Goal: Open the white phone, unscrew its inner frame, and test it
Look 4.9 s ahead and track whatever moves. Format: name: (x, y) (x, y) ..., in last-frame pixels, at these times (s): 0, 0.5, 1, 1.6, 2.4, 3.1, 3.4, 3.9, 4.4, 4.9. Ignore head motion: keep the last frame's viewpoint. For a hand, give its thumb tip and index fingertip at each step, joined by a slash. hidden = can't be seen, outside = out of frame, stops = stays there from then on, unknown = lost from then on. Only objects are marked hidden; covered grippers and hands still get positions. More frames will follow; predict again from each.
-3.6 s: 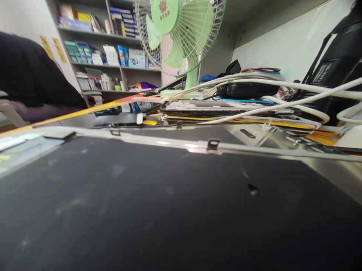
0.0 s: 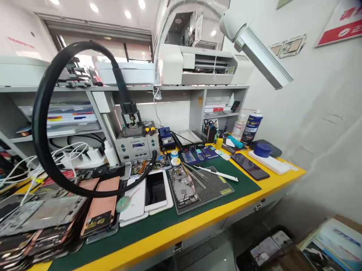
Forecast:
metal tweezers: (196, 172) (196, 172) (196, 172) (191, 167) (195, 160) (193, 159) (207, 142) (203, 154) (200, 159) (200, 159)
silver perforated tweezers: (197, 181) (197, 181) (197, 181) (197, 181) (197, 181) (197, 181) (197, 181) (197, 181) (193, 177) (210, 158)

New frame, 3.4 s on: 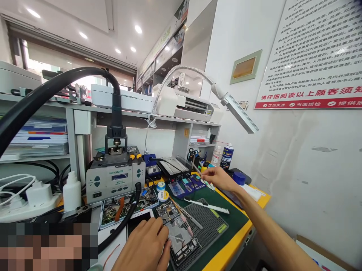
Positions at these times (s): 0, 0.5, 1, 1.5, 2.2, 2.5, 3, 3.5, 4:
white stylus-like tool: (209, 206) (209, 206) (209, 206) (209, 206) (209, 206) (213, 207) (205, 186) hidden hidden
metal tweezers: (197, 170) (192, 183) (192, 189) (192, 189) (192, 189) (192, 189) (192, 189) hidden hidden
silver perforated tweezers: (193, 219) (193, 219) (187, 213) (199, 188) (196, 191) (196, 191) (196, 191) hidden hidden
left hand: (165, 238)/(166, 244) (162, 237)/(162, 245) (163, 237)/(163, 246) (165, 237)/(164, 247) (165, 239)/(165, 247) (166, 239)/(166, 247) (167, 239)/(166, 247) (165, 242)/(166, 244) (168, 250)/(170, 246)
right hand: (200, 181)/(200, 178) (193, 190)/(194, 186) (184, 212)/(189, 215) (203, 188)/(204, 186) (196, 189)/(196, 186) (206, 205)/(207, 202) (208, 195)/(209, 191) (192, 202)/(195, 208) (177, 210)/(179, 210)

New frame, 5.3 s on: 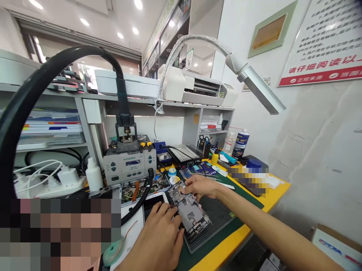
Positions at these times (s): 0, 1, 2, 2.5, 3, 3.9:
disassembled phone with exposed board: (189, 209) (171, 188) (178, 188) (175, 190) (173, 192) (182, 209)
left hand: (184, 228)/(185, 225) (169, 205)/(177, 191) unknown
right hand: (181, 191)/(186, 194) (178, 188)/(165, 178) (179, 184)/(167, 176) (177, 186)/(165, 177) (176, 186)/(163, 178) (178, 201)/(162, 197)

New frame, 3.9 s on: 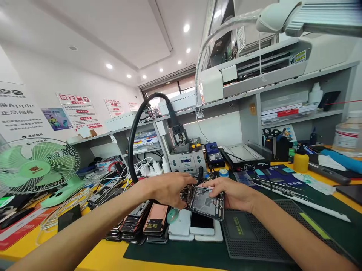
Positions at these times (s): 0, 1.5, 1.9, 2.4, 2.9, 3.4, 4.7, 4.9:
disassembled phone with exposed board: (204, 201) (200, 179) (171, 176) (165, 178) (164, 178) (163, 182) (158, 183) (158, 183)
left hand: (187, 208)/(199, 181) (184, 194)/(192, 179) (165, 180)/(165, 176) (158, 181)/(158, 176) stops
right hand: (209, 197)/(196, 189) (211, 170)/(206, 173) (210, 172)/(207, 173) (211, 174)/(207, 174) (210, 176)/(206, 175) (210, 176)/(207, 175) (208, 178)/(207, 176) (207, 178)/(206, 177)

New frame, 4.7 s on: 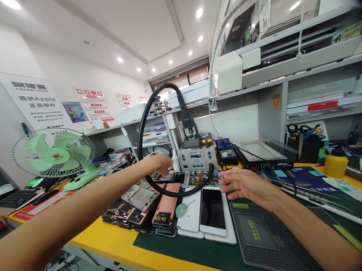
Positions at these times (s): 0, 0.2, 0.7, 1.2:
silver phone mid-frame: (140, 196) (140, 196) (146, 199) (137, 188)

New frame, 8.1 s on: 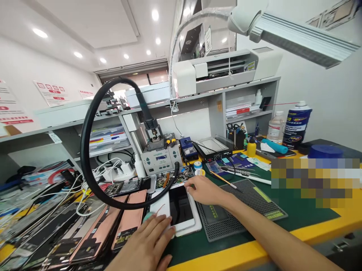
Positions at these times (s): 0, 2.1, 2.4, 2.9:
left hand: (165, 255)/(175, 230) (138, 221)/(151, 215) (140, 219)/(149, 218) (176, 235)/(180, 219)

